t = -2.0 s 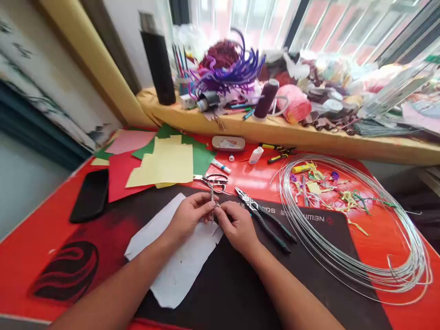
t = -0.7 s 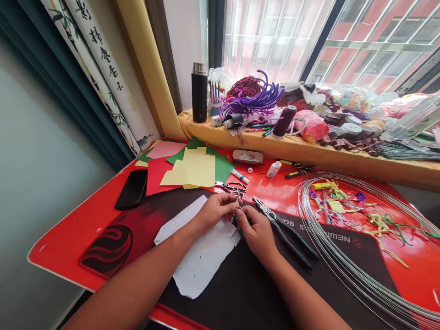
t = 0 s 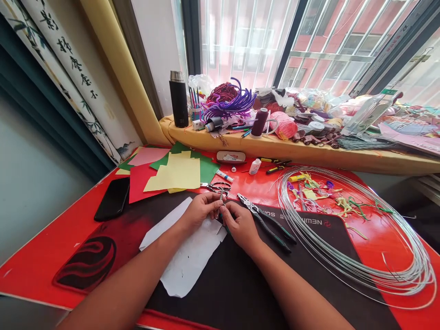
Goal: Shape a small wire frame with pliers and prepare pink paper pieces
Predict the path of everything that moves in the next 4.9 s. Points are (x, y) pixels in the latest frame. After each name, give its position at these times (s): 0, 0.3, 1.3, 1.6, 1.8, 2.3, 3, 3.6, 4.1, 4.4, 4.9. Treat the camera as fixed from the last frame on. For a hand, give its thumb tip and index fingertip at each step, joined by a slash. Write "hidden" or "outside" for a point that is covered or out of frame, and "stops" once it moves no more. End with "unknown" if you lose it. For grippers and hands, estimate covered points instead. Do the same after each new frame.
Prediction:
small bent wire frame: (221, 202) (221, 202) (217, 204) (217, 204) (217, 205) (217, 204) (221, 207) (225, 211) stops
left hand: (225, 201)/(224, 201) (225, 202)/(224, 201) (220, 195)/(223, 198) (220, 194)/(222, 198) (220, 194)/(222, 199) (221, 195)/(222, 200) (221, 202)/(215, 211) (228, 219)/(226, 225) (224, 216)/(226, 221) (226, 215)/(223, 223) (226, 214)/(221, 224)
right hand: (222, 207)/(222, 218) (221, 207)/(222, 218) (220, 209)/(221, 221) (220, 208)/(221, 219) (220, 209)/(221, 219) (220, 210)/(220, 220) (234, 198)/(230, 205) (231, 203)/(231, 213) stops

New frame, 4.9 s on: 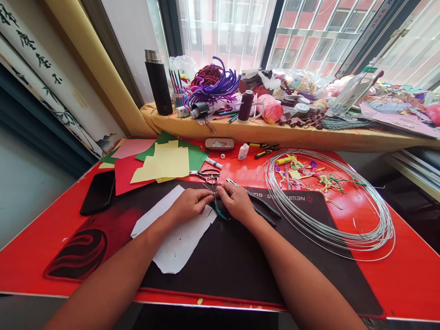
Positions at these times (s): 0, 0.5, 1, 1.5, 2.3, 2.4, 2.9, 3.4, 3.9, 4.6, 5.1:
small bent wire frame: (214, 192) (214, 193) (214, 193) (216, 195) (217, 186) (239, 174) (257, 167) (264, 165) (266, 163) (247, 165) (240, 167)
large black-handled pliers: (263, 208) (263, 208) (263, 208) (263, 208) (263, 208) (263, 208) (263, 208) (253, 205) (253, 199) (239, 193) (235, 212)
left hand: (214, 198)/(210, 207) (215, 197)/(210, 208) (215, 198)/(210, 209) (218, 199)/(210, 209) (196, 171)/(206, 182) (192, 169)/(198, 177) (216, 192)/(214, 198) (255, 215)/(258, 201) (254, 198)/(257, 198) (236, 200)/(245, 206) (228, 204)/(238, 195)
right hand: (217, 187)/(220, 198) (218, 186)/(222, 198) (218, 187)/(222, 199) (218, 186)/(224, 198) (228, 177)/(227, 189) (245, 169)/(240, 178) (262, 164)/(255, 172) (272, 161)/(264, 170) (278, 159)/(267, 169) (253, 165)/(249, 174) (244, 168)/(239, 177)

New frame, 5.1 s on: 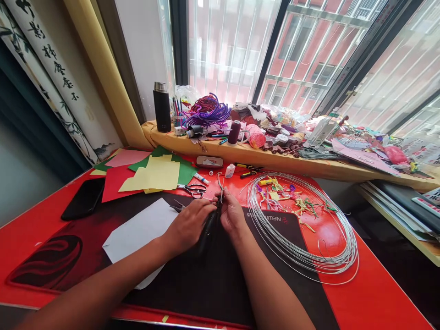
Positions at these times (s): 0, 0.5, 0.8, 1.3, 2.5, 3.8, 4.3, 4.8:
small bent wire frame: (221, 184) (222, 185) (218, 189) (221, 187) (212, 194) (208, 196) (213, 194) (218, 192)
large black-handled pliers: (208, 224) (212, 223) (204, 225) (183, 221) (183, 225) (174, 229) (180, 223) (186, 220)
left hand: (206, 218)/(216, 210) (220, 236)/(211, 238) (204, 226)/(205, 230) (190, 229)/(194, 221) (189, 236)/(193, 232) (185, 234)/(190, 226) (184, 231)/(195, 220) (189, 228)/(200, 215)
right hand: (225, 186)/(220, 193) (224, 185)/(221, 191) (220, 186)/(213, 193) (226, 186)/(221, 194) (217, 190)/(211, 199) (210, 195)/(205, 205) (215, 192)/(215, 207) (220, 189)/(222, 204)

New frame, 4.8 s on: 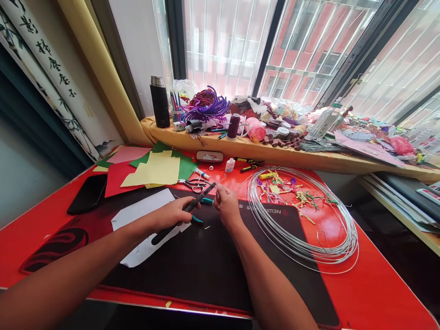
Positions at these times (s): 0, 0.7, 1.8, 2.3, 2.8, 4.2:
small bent wire frame: (217, 186) (214, 187) (208, 189) (205, 191) (204, 192) (207, 190)
large black-handled pliers: (184, 213) (182, 214) (176, 219) (170, 221) stops
left hand: (188, 221)/(200, 209) (186, 222)/(199, 209) (181, 224)/(193, 218) (183, 221)/(190, 217) (180, 216)/(187, 215) (179, 225)/(189, 215)
right hand: (218, 182)/(221, 198) (215, 184)/(217, 198) (210, 188)/(210, 203) (208, 191)/(208, 205) (206, 192)/(207, 206) (206, 191)/(204, 204)

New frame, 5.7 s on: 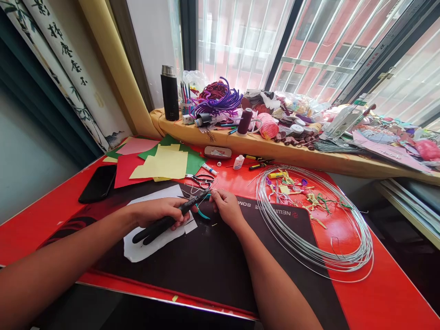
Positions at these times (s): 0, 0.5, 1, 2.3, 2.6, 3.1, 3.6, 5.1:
large black-handled pliers: (173, 216) (166, 215) (170, 216) (177, 223) (178, 223) (181, 223) (185, 220) (186, 196)
left hand: (182, 221)/(192, 214) (172, 222)/(186, 216) (176, 224)/(186, 215) (186, 228)/(201, 216) (186, 228)/(199, 216) (187, 230)/(203, 216) (182, 234)/(205, 217) (203, 191)/(199, 181)
right hand: (212, 190)/(211, 203) (209, 193)/(208, 205) (210, 192)/(209, 205) (213, 189)/(211, 201) (212, 189)/(210, 202) (212, 189)/(211, 201) (220, 184)/(217, 197) (216, 186)/(213, 200)

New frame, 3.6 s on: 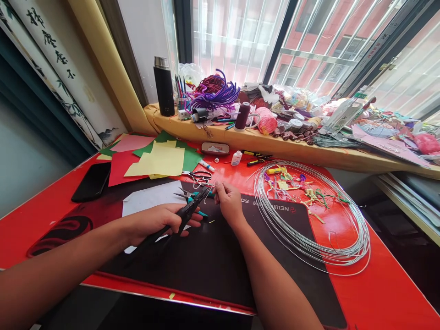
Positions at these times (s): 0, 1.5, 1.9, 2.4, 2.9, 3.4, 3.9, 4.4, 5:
small bent wire frame: (213, 186) (204, 188) (203, 188) (204, 187) (203, 188) (203, 187) (203, 186) (202, 192) (205, 190)
large black-handled pliers: (180, 218) (182, 193) (181, 193) (181, 192) (179, 195) (179, 194) (179, 193) (176, 193) (179, 196)
left hand: (177, 232)/(202, 214) (199, 187)/(195, 178) (198, 189)/(195, 178) (197, 189)/(194, 177) (197, 188)/(192, 179) (197, 189)/(192, 179) (197, 189)/(193, 176) (191, 183)/(190, 179) (189, 178)/(197, 186)

